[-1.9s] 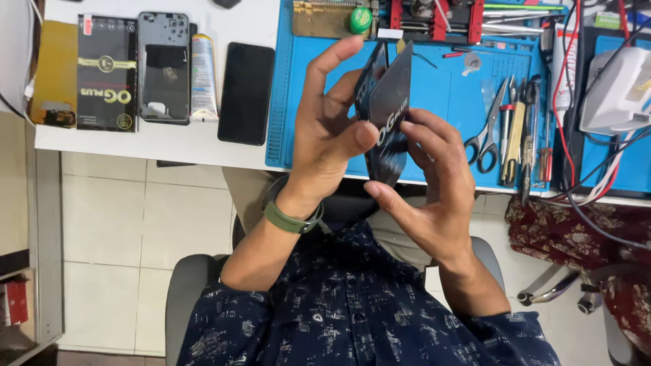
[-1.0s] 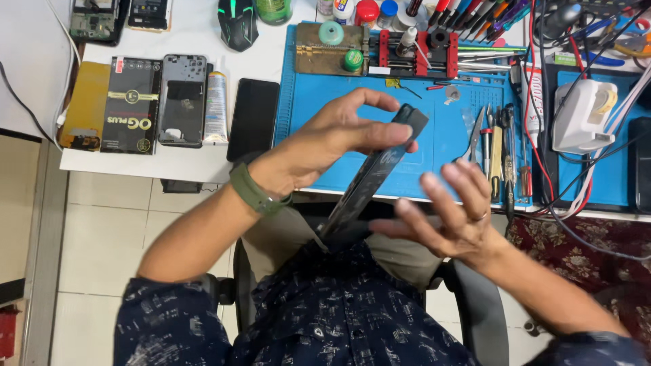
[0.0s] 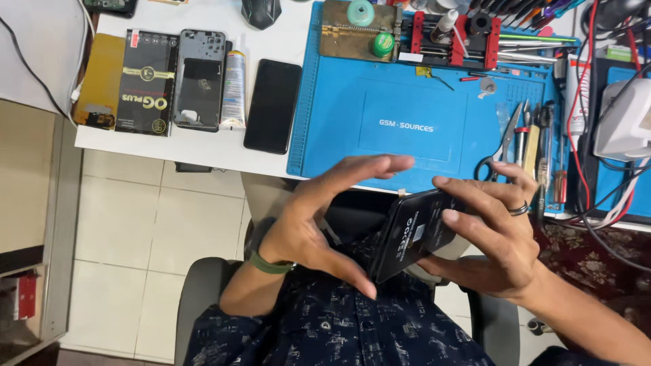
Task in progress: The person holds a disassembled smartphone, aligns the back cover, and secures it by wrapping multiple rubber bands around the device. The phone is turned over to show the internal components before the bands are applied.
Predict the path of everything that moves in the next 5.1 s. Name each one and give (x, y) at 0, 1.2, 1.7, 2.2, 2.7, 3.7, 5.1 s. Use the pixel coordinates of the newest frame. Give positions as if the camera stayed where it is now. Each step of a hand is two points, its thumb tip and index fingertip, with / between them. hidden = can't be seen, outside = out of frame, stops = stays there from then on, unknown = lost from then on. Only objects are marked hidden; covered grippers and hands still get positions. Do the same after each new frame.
black smartphone with OG Plus screen: (417, 232) (391, 240) (393, 238) (393, 238) (399, 207) (408, 208) (400, 230)
left hand: (368, 304)/(382, 166) (373, 297)/(374, 202) (373, 295)/(377, 200) (372, 297)/(377, 204) (398, 261)/(376, 180) (367, 229)/(345, 198) (331, 237)/(305, 203)
right hand: (411, 256)/(448, 221) (395, 272)/(404, 235) (393, 264)/(400, 237) (392, 264)/(398, 240) (402, 238)/(403, 215) (422, 219)/(401, 217) (456, 232)/(461, 211)

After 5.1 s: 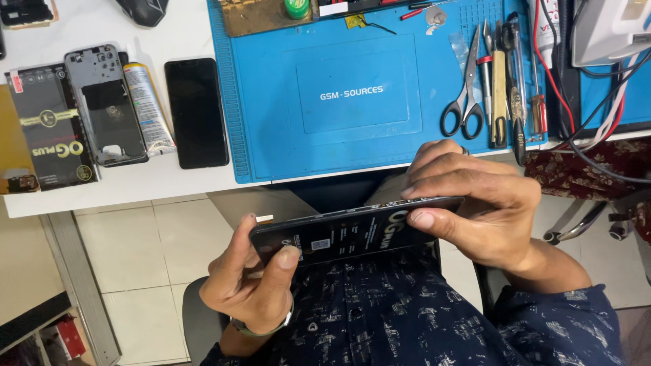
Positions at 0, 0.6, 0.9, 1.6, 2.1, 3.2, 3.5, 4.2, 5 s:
black smartphone with OG Plus screen: (354, 233) (363, 215) (390, 230) (396, 235) (398, 231) (367, 226) (367, 238) (367, 242) (377, 229)
left hand: (290, 253)/(249, 227) (321, 235)/(264, 178) (366, 271)/(360, 214) (372, 258)/(373, 227) (369, 258)/(374, 227) (397, 252)/(392, 244) (391, 252)/(398, 237) (393, 257)/(395, 236) (358, 250)/(371, 210)
right hand: (410, 226)/(412, 198) (421, 216)/(415, 162) (413, 189)/(411, 177) (416, 218)/(415, 197) (398, 239)/(397, 218) (367, 240)/(363, 188) (395, 224)/(398, 211) (394, 229)/(400, 242) (399, 199)/(398, 177)

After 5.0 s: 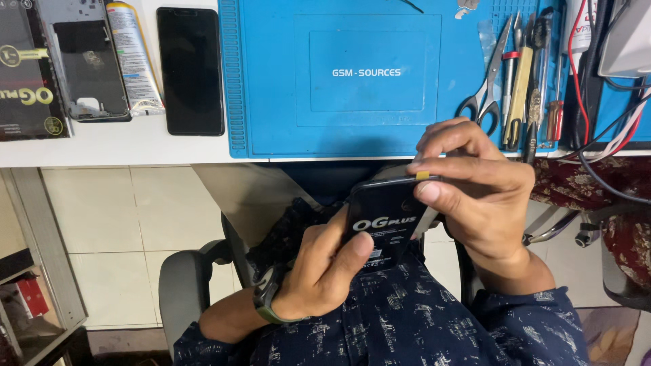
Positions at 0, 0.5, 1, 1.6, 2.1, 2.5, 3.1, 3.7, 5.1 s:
black smartphone with OG Plus screen: (387, 224) (381, 227) (389, 224) (325, 186) (277, 190) (371, 219) (373, 225) (375, 226) (389, 226)
left hand: (365, 244)/(379, 201) (355, 236)/(374, 208) (378, 244)/(380, 238) (319, 188)/(334, 220) (286, 189)/(296, 177) (371, 227)/(365, 158) (365, 234)/(361, 206) (350, 244)/(371, 204) (377, 239)/(385, 188)
right hand: (417, 194)/(418, 171) (417, 187)/(414, 167) (377, 200)/(373, 187) (334, 205)/(368, 101) (355, 213)/(362, 196) (367, 236)/(353, 191) (414, 209)/(417, 181) (417, 216)/(426, 188) (381, 202)/(389, 179)

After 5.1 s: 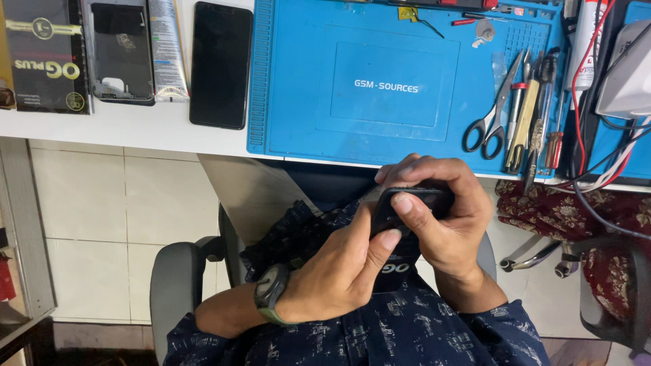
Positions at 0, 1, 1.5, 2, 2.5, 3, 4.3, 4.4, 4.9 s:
black smartphone with OG Plus screen: (405, 229) (396, 209) (340, 126) (385, 254) (392, 260) (407, 250) (391, 253) (388, 250) (391, 235)
left hand: (393, 241)/(401, 194) (384, 222)/(368, 214) (375, 188)/(394, 135) (400, 272)/(395, 273) (409, 279)/(364, 297) (393, 267)/(384, 263) (381, 261)/(373, 264) (379, 258)/(372, 261) (379, 244)/(386, 234)
right hand: (401, 206)/(409, 185) (395, 238)/(387, 163) (395, 191)/(429, 151) (415, 241)/(425, 210) (435, 238)/(441, 224) (436, 232)/(444, 158) (370, 221)/(371, 209) (364, 213)/(370, 211) (413, 204)/(415, 170)

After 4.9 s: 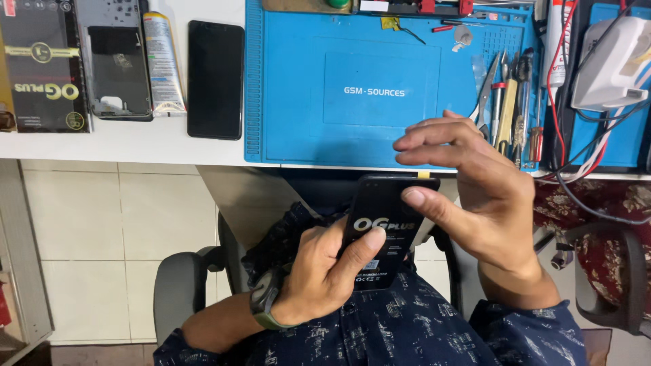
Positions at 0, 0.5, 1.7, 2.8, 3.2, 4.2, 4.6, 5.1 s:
black smartphone with OG Plus screen: (387, 232) (397, 226) (381, 232) (362, 250) (393, 239) (380, 236) (324, 182) (408, 228)
left hand: (376, 241)/(382, 232) (385, 238)/(389, 239) (370, 241)/(367, 221) (349, 216)/(359, 195) (387, 248)/(383, 209) (393, 255)/(385, 200) (321, 187)/(312, 146) (418, 257)/(411, 210)
right hand: (405, 200)/(405, 170) (442, 202)/(434, 206) (413, 212)/(414, 181) (401, 230)/(393, 211) (425, 250)/(423, 213) (423, 239)/(421, 234) (400, 215)/(400, 155) (413, 214)/(409, 177)

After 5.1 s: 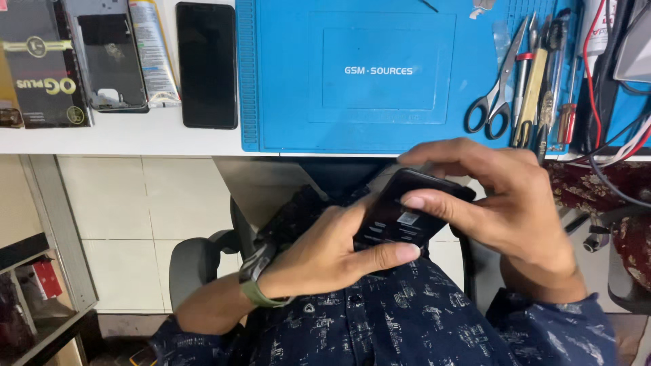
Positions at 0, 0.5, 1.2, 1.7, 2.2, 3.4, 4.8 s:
black smartphone with OG Plus screen: (405, 222) (388, 255) (387, 260) (391, 260) (396, 261) (394, 237) (344, 159)
left hand: (413, 256)/(413, 200) (409, 262)/(380, 274) (408, 279)/(395, 272) (410, 279)/(395, 268) (417, 283)/(400, 270) (410, 254)/(421, 273) (306, 167)/(334, 193)
right hand: (410, 208)/(407, 166) (408, 212)/(392, 205) (413, 225)/(395, 213) (413, 228)/(398, 211) (409, 241)/(384, 194) (429, 200)/(432, 179) (360, 173)/(359, 161)

